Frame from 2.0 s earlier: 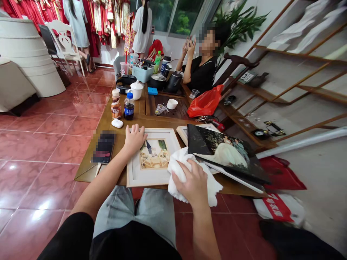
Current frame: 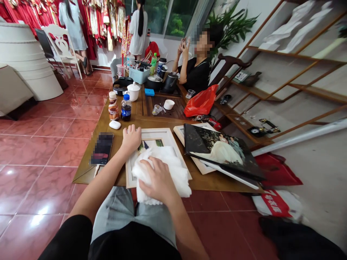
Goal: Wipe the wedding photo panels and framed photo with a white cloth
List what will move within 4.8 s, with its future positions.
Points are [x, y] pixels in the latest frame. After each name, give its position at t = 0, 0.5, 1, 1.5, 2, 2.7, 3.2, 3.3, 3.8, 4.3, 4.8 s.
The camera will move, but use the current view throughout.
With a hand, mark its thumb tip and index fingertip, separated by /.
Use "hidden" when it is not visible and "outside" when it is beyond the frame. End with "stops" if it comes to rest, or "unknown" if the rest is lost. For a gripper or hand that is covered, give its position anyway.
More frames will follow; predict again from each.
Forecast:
white cloth: [162, 174] [173, 166] [160, 158] [159, 153] [163, 146] [164, 146] [176, 175] [173, 171] [161, 157] [166, 153] [175, 170]
right hand: [144, 177]/[144, 162] [154, 161]/[157, 150] [142, 157]/[143, 147] [140, 157]/[141, 145] [145, 143]/[149, 134] [147, 147]/[149, 138] [155, 173]/[153, 165] [153, 170]/[151, 161] [143, 161]/[142, 151] [149, 154]/[150, 147] [155, 165]/[157, 162]

